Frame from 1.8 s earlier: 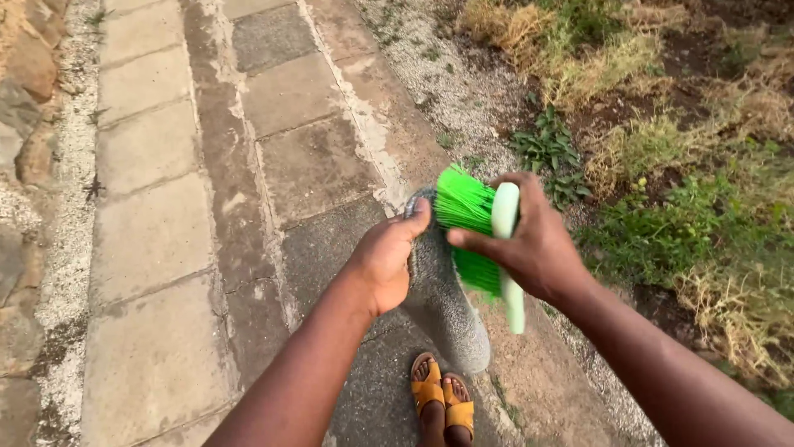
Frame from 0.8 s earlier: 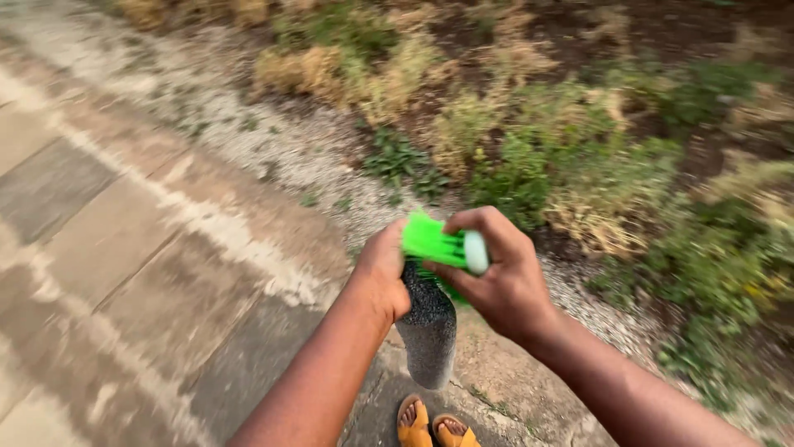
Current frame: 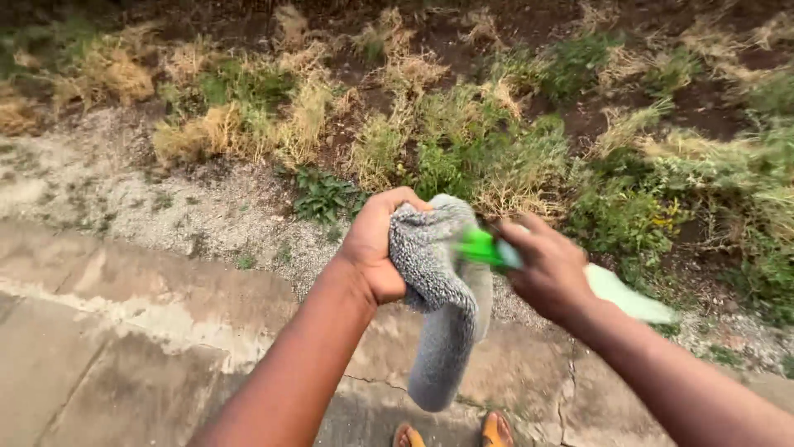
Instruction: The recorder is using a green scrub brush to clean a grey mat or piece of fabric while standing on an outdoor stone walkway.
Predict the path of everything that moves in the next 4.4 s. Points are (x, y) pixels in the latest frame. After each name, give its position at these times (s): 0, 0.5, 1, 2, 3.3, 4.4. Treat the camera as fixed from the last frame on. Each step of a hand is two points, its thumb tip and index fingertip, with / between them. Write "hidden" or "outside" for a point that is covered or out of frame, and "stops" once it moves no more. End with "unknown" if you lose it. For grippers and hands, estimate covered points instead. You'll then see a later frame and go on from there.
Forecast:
green scrub brush: (506, 252) (587, 252) (612, 245) (637, 249) (560, 273) (517, 240)
grey fabric mat: (442, 283) (495, 285) (530, 276) (550, 254) (496, 294) (460, 315)
left hand: (427, 203)/(456, 210) (470, 200)/(491, 207) (509, 194)/(546, 202) (547, 173)/(607, 181) (483, 224)/(476, 236) (459, 210)/(481, 223)
right hand: (489, 256)/(492, 238) (563, 256)/(575, 234) (601, 256)/(601, 243) (626, 257)/(639, 201) (529, 273)/(502, 204) (490, 232)/(504, 198)

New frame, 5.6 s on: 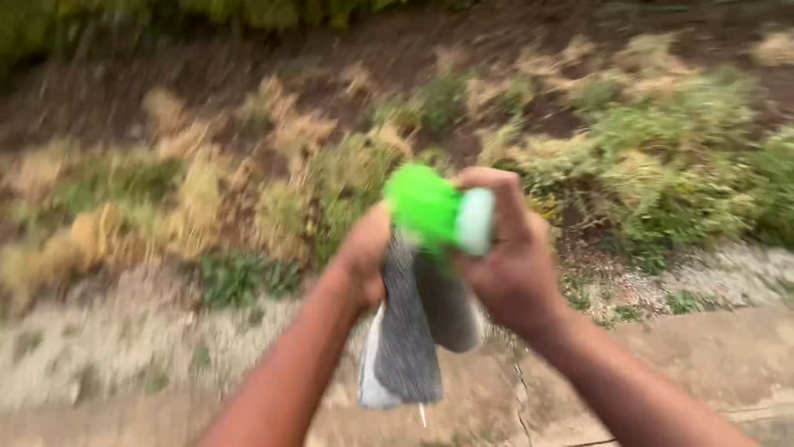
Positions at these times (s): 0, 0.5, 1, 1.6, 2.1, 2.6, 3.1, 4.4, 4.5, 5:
green scrub brush: (443, 216) (488, 222) (499, 249) (528, 251) (547, 293) (534, 294) (541, 289) (547, 300) (548, 300) (578, 284)
grey fabric mat: (412, 317) (456, 341) (484, 361) (480, 351) (469, 347) (460, 345) (456, 304) (468, 288) (469, 284) (494, 265)
left hand: (414, 192)/(438, 198) (482, 205)/(506, 215) (493, 201)/(515, 209) (488, 215)/(511, 227) (448, 221)/(475, 236) (442, 223)/(467, 242) (445, 226)/(459, 231) (448, 274)/(435, 283) (448, 279)/(445, 289) (436, 275)/(438, 263)
right hand: (434, 239)/(456, 192) (480, 252)/(519, 194) (505, 266)/(514, 207) (511, 282)/(568, 186) (524, 293)/(529, 256) (530, 309)/(533, 266) (543, 307)/(549, 259) (549, 319)/(532, 275) (548, 318)/(531, 271) (569, 291)/(571, 244)

